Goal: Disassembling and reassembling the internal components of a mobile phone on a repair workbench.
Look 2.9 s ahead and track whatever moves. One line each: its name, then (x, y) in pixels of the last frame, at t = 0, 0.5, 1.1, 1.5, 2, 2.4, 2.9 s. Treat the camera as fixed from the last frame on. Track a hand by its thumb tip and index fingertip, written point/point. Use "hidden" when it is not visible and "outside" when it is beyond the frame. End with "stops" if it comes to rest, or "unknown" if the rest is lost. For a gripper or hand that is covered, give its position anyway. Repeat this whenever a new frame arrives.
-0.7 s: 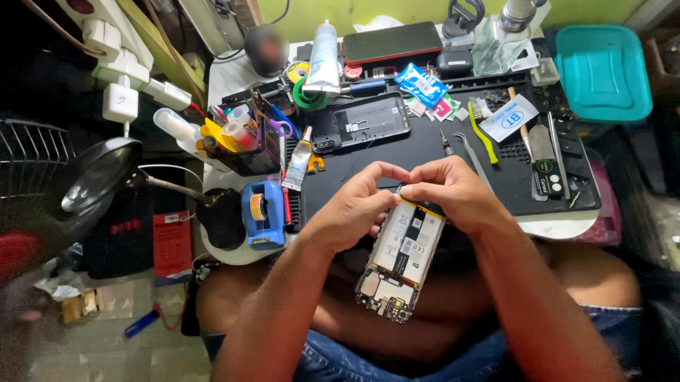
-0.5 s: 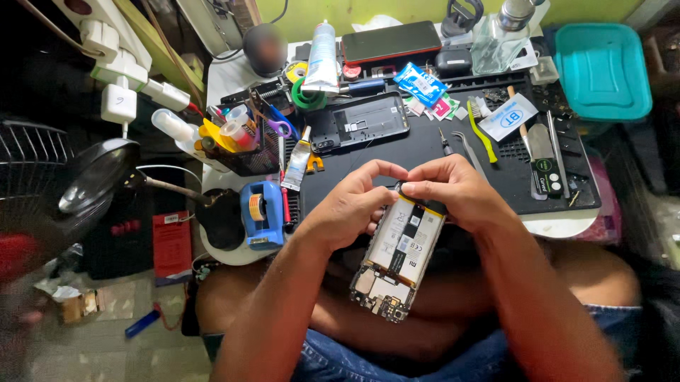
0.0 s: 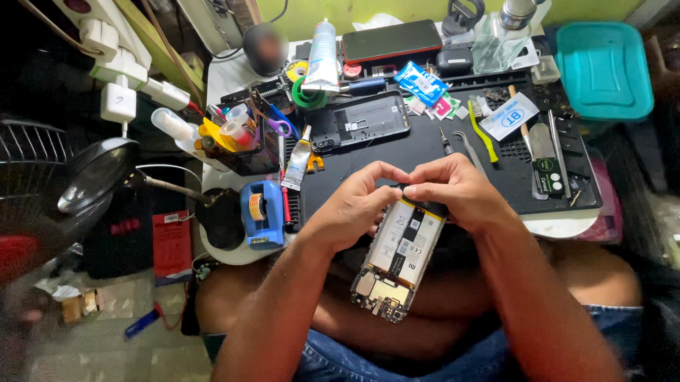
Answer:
opened phone with exposed battery and circuit board: (399, 255) (398, 256) (399, 259) (400, 255) (394, 250) (389, 246) (382, 194)
left hand: (398, 193)/(407, 178) (397, 193)/(405, 180) (401, 191)/(402, 185) (396, 189)/(401, 182) (398, 185)/(407, 175) (398, 181)/(402, 170) (403, 143)/(393, 136)
right hand: (410, 193)/(400, 192) (421, 189)/(408, 185) (415, 196)/(405, 199) (424, 194)/(407, 189) (408, 192)/(401, 185) (421, 186)/(412, 187) (422, 149)/(412, 146)

